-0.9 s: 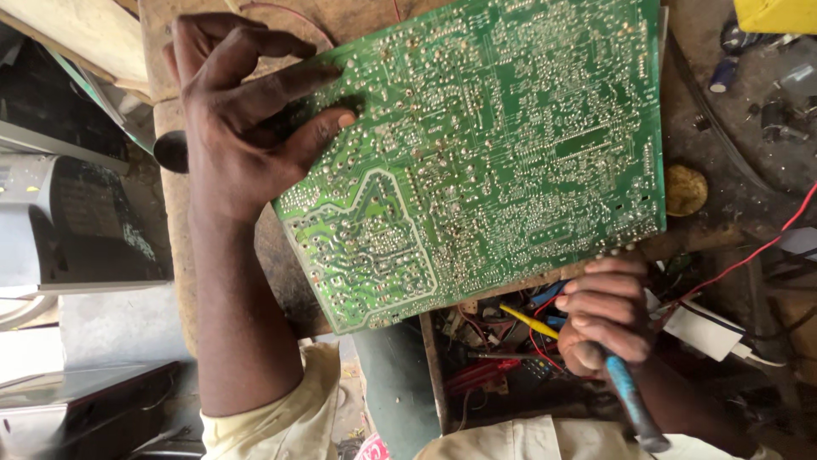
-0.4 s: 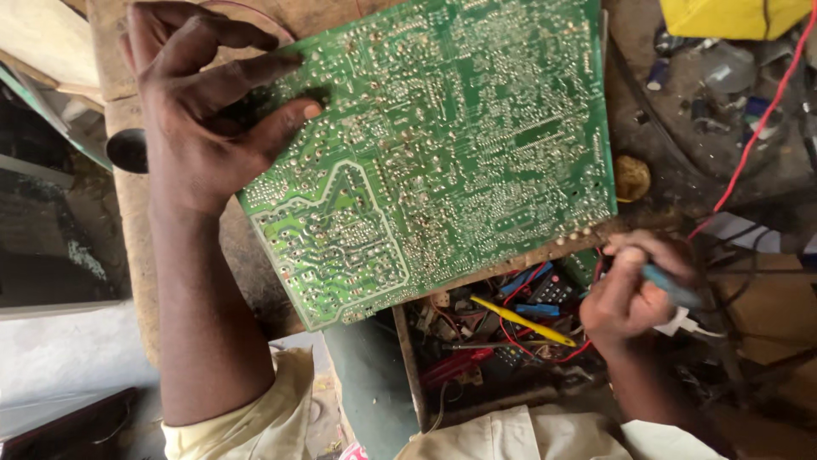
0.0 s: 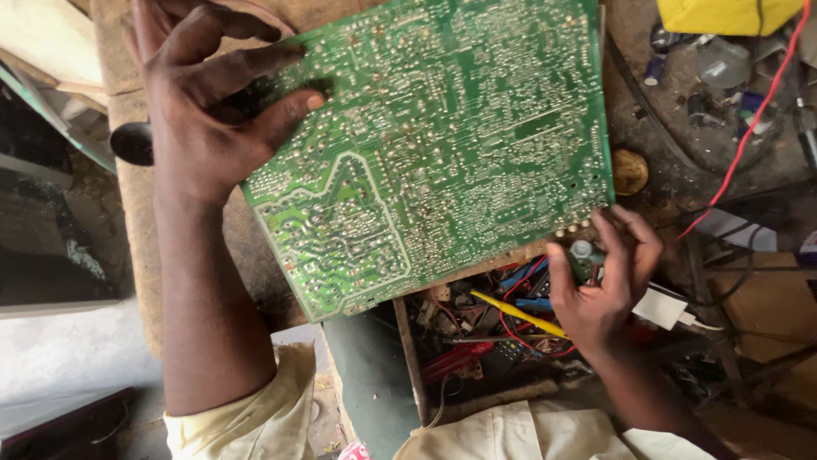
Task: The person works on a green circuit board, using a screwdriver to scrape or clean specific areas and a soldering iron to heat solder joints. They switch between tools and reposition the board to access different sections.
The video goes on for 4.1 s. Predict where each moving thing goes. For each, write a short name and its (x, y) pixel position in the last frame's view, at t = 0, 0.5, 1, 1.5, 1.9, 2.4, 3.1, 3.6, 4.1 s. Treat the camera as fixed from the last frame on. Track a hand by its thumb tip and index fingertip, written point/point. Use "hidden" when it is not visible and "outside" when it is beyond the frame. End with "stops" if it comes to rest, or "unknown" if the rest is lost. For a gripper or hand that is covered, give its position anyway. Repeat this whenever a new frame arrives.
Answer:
green circuit board: (428, 146) (428, 145) (399, 147) (398, 146) (399, 147) (403, 148) stops
blue-handled screwdriver: (586, 253) (625, 260) (560, 300) (560, 307) (563, 336) (553, 291) (556, 301) stops
left hand: (324, 107)/(295, 60) (316, 108)/(293, 55) (290, 100)/(267, 51) stops
right hand: (556, 243)/(599, 213) (560, 242)/(619, 210) (535, 261)/(568, 234) (538, 259)/(567, 232) (542, 293)/(559, 272) (555, 294)/(561, 273) (557, 303)/(559, 284) stops

